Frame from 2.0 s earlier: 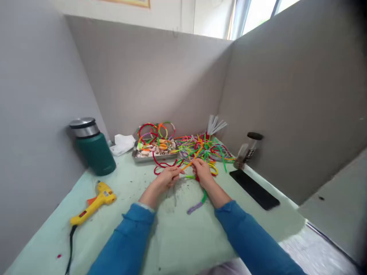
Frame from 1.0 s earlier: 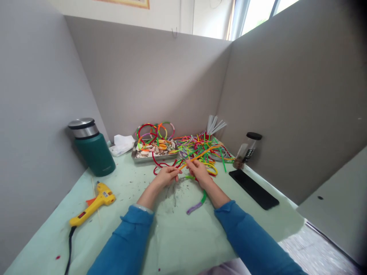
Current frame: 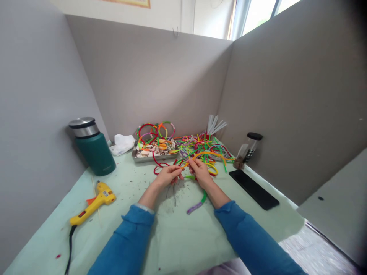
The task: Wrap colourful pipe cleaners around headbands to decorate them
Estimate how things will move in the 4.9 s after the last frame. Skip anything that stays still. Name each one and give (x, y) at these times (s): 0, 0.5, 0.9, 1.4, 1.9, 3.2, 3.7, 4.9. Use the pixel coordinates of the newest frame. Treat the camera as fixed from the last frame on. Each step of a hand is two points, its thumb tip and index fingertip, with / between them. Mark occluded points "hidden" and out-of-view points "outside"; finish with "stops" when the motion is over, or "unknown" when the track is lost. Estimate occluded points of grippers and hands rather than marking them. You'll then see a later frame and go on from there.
orange pipe cleaner: (205, 153) (209, 152) (205, 147) (208, 143) (199, 144) (192, 143) (191, 144) (188, 151)
left hand: (184, 170)/(184, 172) (182, 168)/(183, 172) (186, 174)/(186, 179) (182, 178)/(182, 178) (177, 173)/(181, 171) (183, 179)/(184, 182) (184, 179)/(183, 181) (187, 171)/(188, 170)
right hand: (190, 160)/(188, 164) (188, 163)/(190, 169) (185, 165)/(188, 172) (193, 160)/(197, 167) (191, 161)/(194, 168) (185, 166)/(189, 172) stops

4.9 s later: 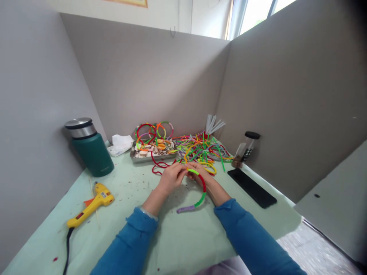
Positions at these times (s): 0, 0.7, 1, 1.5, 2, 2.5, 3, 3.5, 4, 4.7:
orange pipe cleaner: (188, 151) (178, 157) (178, 158) (177, 159) (177, 159) (177, 159) (178, 163) (178, 163) (182, 174) (180, 173)
left hand: (186, 171)/(188, 170) (184, 171)/(185, 172) (181, 171)/(182, 172) (182, 172)/(184, 171) (182, 172)/(183, 174) (181, 172)/(183, 174) (180, 172)/(182, 176) (181, 170)/(183, 172) (181, 174)/(184, 173) (179, 171)/(180, 172)
right hand: (186, 165)/(186, 170) (190, 161)/(188, 169) (183, 171)/(184, 170) stops

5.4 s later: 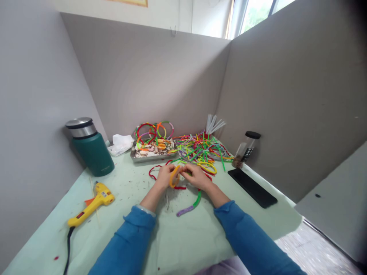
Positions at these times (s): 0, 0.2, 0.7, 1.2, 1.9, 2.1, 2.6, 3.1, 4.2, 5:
orange pipe cleaner: (172, 176) (156, 166) (185, 180) (170, 177) (191, 192) (169, 200) (161, 192) (157, 187) (183, 160) (166, 145)
partly wrapped multicolour headband: (186, 171) (187, 169) (193, 162) (190, 166) (187, 173) (185, 176) (184, 173) (183, 173) (186, 169) (185, 170)
red pipe cleaner: (154, 169) (154, 169) (157, 175) (143, 175) stops
left hand: (181, 167)/(178, 175) (181, 166)/(179, 172) (176, 175)/(176, 174) (174, 169)/(176, 170) (180, 175)/(182, 175) (182, 174)/(179, 177) (180, 170)/(178, 176) (180, 167)/(178, 175) (183, 173)/(185, 170) (182, 172)/(184, 171)
right hand: (182, 173)/(183, 175) (185, 170)/(186, 172) (192, 163)/(195, 165) (188, 167)/(190, 169) (184, 174)/(184, 176) (183, 177)/(181, 179) (182, 175)/(181, 176) (182, 174)/(182, 176) (184, 172)/(186, 176) (184, 171)/(185, 174)

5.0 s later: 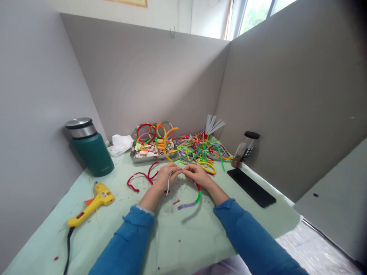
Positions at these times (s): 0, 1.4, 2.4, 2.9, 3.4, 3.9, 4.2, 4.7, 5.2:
orange pipe cleaner: (166, 145) (158, 160) (162, 160) stops
left hand: (182, 172)/(184, 171) (181, 171)/(180, 175) (181, 169)/(180, 179) stops

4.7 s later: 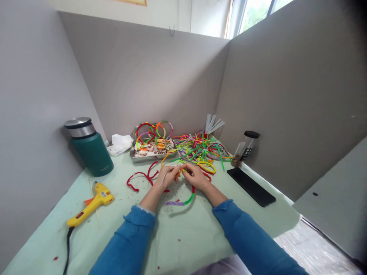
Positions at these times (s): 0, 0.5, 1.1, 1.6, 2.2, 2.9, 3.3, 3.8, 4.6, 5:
orange pipe cleaner: (162, 162) (162, 162) (184, 173) (183, 173) (174, 168) (150, 181) (173, 147) (160, 173) (160, 174) (164, 155)
left hand: (180, 166)/(177, 179) (180, 166)/(178, 178) (187, 177)/(183, 182) (185, 177)/(180, 185) (175, 167)/(171, 173) (183, 177)/(176, 180) (181, 175)/(182, 172) (182, 172)/(184, 167) (179, 172)/(181, 174) (181, 172)/(179, 177)
right hand: (184, 172)/(181, 171) (184, 169)/(183, 171) (189, 165)/(188, 167) (188, 166)/(187, 168) (189, 169)/(188, 171) (189, 167)/(188, 170) (187, 169)/(186, 171) (183, 171)/(181, 173) stops

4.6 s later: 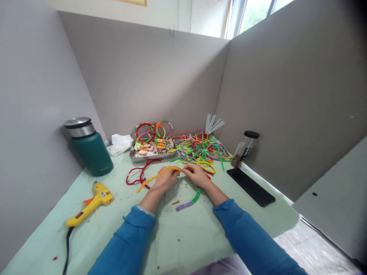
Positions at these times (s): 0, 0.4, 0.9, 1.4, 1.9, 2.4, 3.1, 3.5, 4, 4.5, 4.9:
orange pipe cleaner: (160, 174) (164, 155) (164, 155) (164, 154) (164, 154) (164, 154) (164, 154) (166, 149) (162, 153) (160, 156) (166, 149)
left hand: (179, 172)/(181, 175) (181, 172)/(179, 177) (180, 172)/(177, 177) (180, 172)/(176, 177) (180, 171)/(176, 176) (180, 172)/(177, 175) (180, 171)/(177, 176) (178, 166)/(179, 164) (181, 170)/(184, 167) stops

